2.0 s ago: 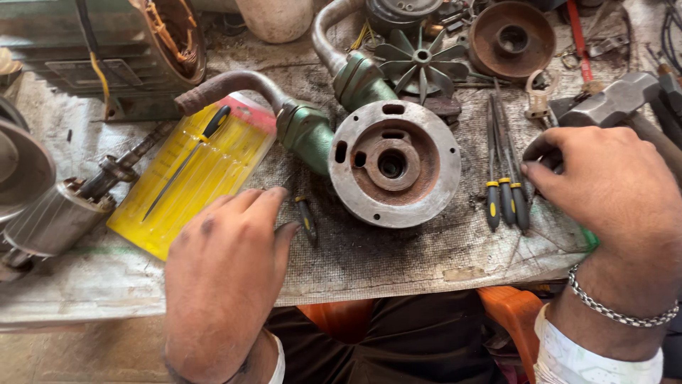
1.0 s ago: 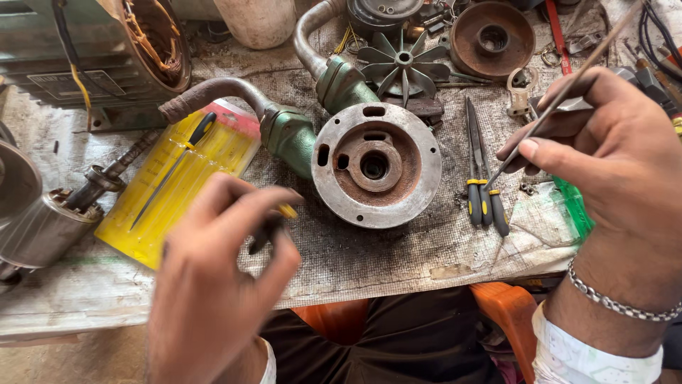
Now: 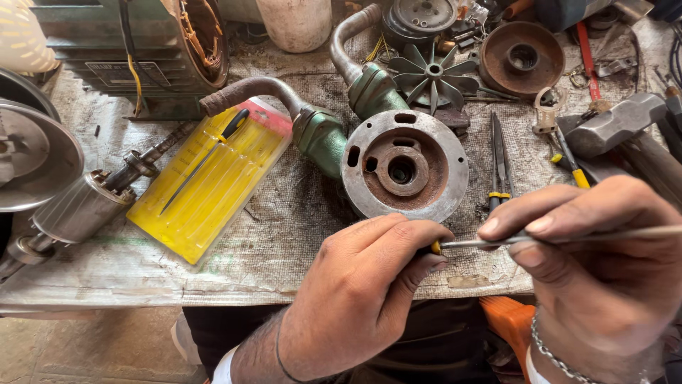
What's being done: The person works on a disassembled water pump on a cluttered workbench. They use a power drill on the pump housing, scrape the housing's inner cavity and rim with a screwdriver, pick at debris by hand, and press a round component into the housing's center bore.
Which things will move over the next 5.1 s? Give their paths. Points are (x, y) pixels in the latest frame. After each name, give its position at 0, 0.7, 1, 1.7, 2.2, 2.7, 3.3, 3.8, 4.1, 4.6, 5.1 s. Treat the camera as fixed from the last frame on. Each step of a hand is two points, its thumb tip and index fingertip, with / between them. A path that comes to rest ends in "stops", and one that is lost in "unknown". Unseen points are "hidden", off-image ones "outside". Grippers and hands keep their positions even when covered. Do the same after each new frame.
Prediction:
thin round needle file blade: (565, 238) (585, 253) (567, 253) (588, 229) (439, 237) (432, 248) (429, 258) (544, 184) (564, 141) (509, 141) (509, 141)
black and yellow file handle: (429, 250) (440, 272) (462, 274) (451, 270) (395, 247) (399, 250) (402, 264) (629, 210) (608, 172) (533, 204) (533, 204)
left hand: (431, 263)/(439, 238) (462, 292)/(452, 266) (481, 295)/(459, 290) (478, 273)/(462, 262) (408, 260)/(396, 245) (395, 266)/(389, 253) (410, 279)/(385, 273) (427, 276)/(389, 227) (394, 246)/(368, 195) (394, 239)/(374, 187) (395, 239)/(374, 186)
right hand: (524, 244)/(550, 233) (679, 258)/(652, 228) outside/(643, 250) (587, 233)/(594, 229) (471, 237)/(472, 201) (477, 254)/(447, 229) (466, 262)/(439, 232) (551, 194)/(554, 187) (566, 147)/(570, 137) (544, 182)/(516, 159) (492, 203)/(520, 176)

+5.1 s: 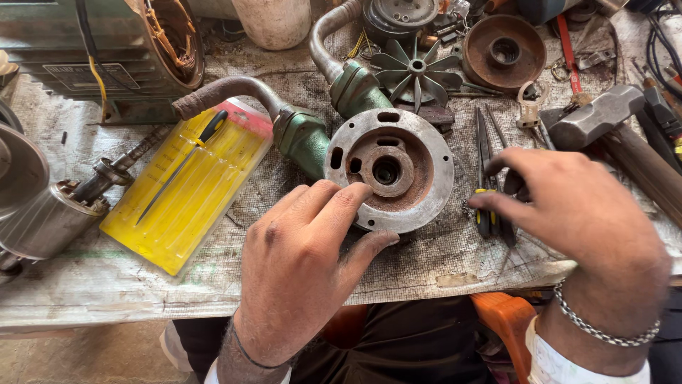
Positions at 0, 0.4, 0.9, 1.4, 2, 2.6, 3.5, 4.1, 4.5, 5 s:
pointed needle file with black and yellow handle: (480, 166) (480, 166) (478, 164) (480, 157) (517, 171) (449, 141) (374, 160) (350, 140) (355, 134) (355, 142)
left hand: (386, 242)/(362, 188) (389, 242)/(363, 189) (390, 241)/(363, 188) (389, 240)/(362, 182) (387, 240)/(361, 178) (394, 241)/(366, 176) (387, 223)/(378, 166) (394, 209)/(381, 158) (401, 211)/(390, 163) (399, 199)/(394, 169)
right hand: (483, 199)/(509, 171) (490, 204)/(500, 160) (490, 213)/(488, 170) (484, 198)/(492, 164) (516, 171)/(503, 136) (515, 179)/(482, 134) (466, 211)/(423, 176) (469, 224)/(427, 186) stops

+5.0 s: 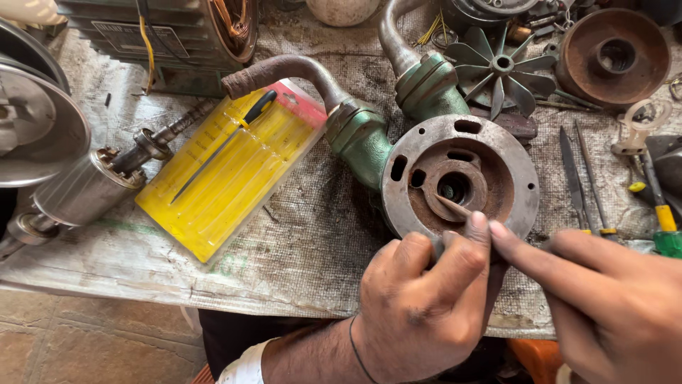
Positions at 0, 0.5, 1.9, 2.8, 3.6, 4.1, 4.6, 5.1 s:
left hand: (474, 254)/(476, 218) (483, 245)/(476, 208) (508, 272)/(515, 218) (500, 250)/(491, 228) (492, 263)/(480, 230) (498, 269)/(489, 228) (498, 274)/(489, 230) (492, 269)/(487, 228)
right hand: (546, 279)/(499, 228) (552, 278)/(501, 228) (548, 266)/(525, 239) (543, 272)/(514, 239) (545, 282)/(509, 240) (543, 287)/(510, 248) (544, 287)/(511, 248) (539, 292)/(509, 247)

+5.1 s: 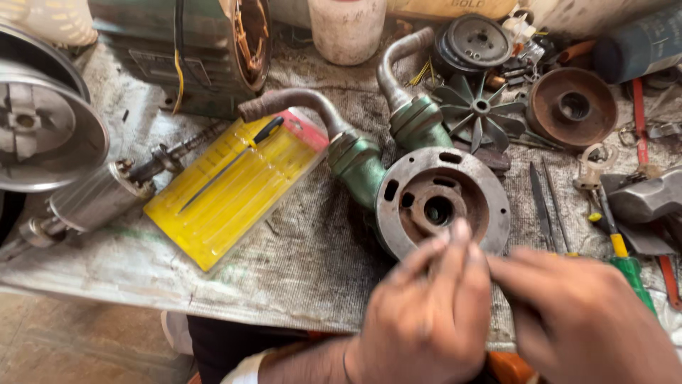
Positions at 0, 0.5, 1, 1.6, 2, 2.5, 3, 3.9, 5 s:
pointed needle file with black and yellow handle: (438, 231) (436, 225) (436, 230) (437, 216) (437, 214) (434, 245) (431, 226) (424, 225) (434, 215)
left hand: (470, 277)/(467, 242) (470, 275)/(465, 238) (469, 277)/(462, 240) (466, 266)/(462, 229) (471, 258)/(464, 225) (471, 288)/(466, 249) (463, 280)/(458, 246) (461, 267)/(459, 229) (450, 288)/(456, 227)
right hand: (513, 305)/(487, 265) (507, 303)/(483, 260) (507, 306)/(484, 264) (500, 303)/(481, 257) (498, 302)/(483, 256) (506, 314)/(487, 281) (484, 306)/(478, 279) (476, 307)/(480, 284) (498, 293)/(484, 251)

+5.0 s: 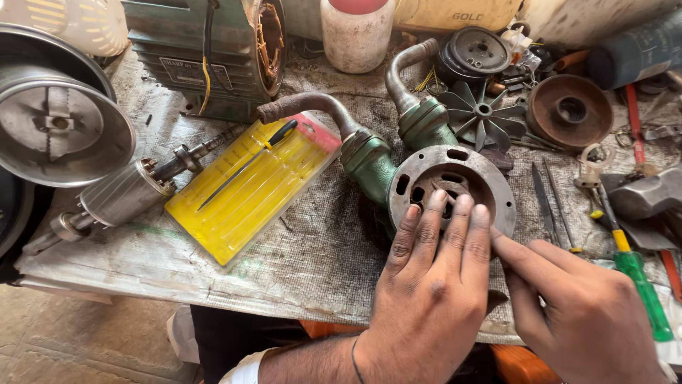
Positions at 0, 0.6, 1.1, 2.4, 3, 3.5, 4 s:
pointed needle file with black and yellow handle: (451, 202) (441, 199) (441, 195) (443, 199) (439, 202) (441, 213) (439, 198)
left hand: (470, 266)/(474, 208) (459, 231)/(455, 197) (463, 239)/(458, 202) (468, 246)/(463, 208) (470, 250)/(458, 214) (464, 249)/(457, 213) (461, 252)/(455, 211)
right hand: (514, 278)/(499, 237) (513, 263)/(481, 222) (516, 270)/(486, 228) (513, 277)/(485, 235) (509, 278)/(485, 235) stops

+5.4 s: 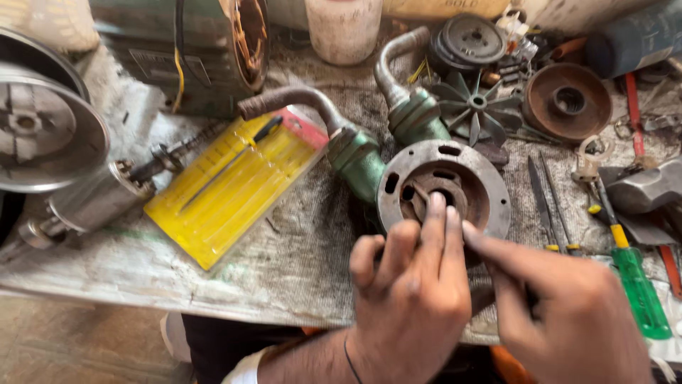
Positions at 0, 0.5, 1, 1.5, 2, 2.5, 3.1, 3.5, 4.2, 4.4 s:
left hand: (449, 248)/(444, 211) (447, 250)/(442, 209) (447, 249)/(445, 204) (443, 247)/(438, 204) (445, 250)/(441, 203) (449, 253)/(445, 206) (447, 255)/(444, 206) (452, 259)/(447, 206) (451, 253)/(450, 200) (449, 266)/(446, 210)
right hand: (500, 281)/(478, 239) (496, 279)/(472, 235) (491, 275)/(470, 230) (491, 277)/(468, 232) (491, 274)/(473, 228) (497, 279)/(474, 231) (495, 276)/(476, 229) (497, 279)/(479, 233) (497, 270)/(475, 219) (495, 279)/(478, 233)

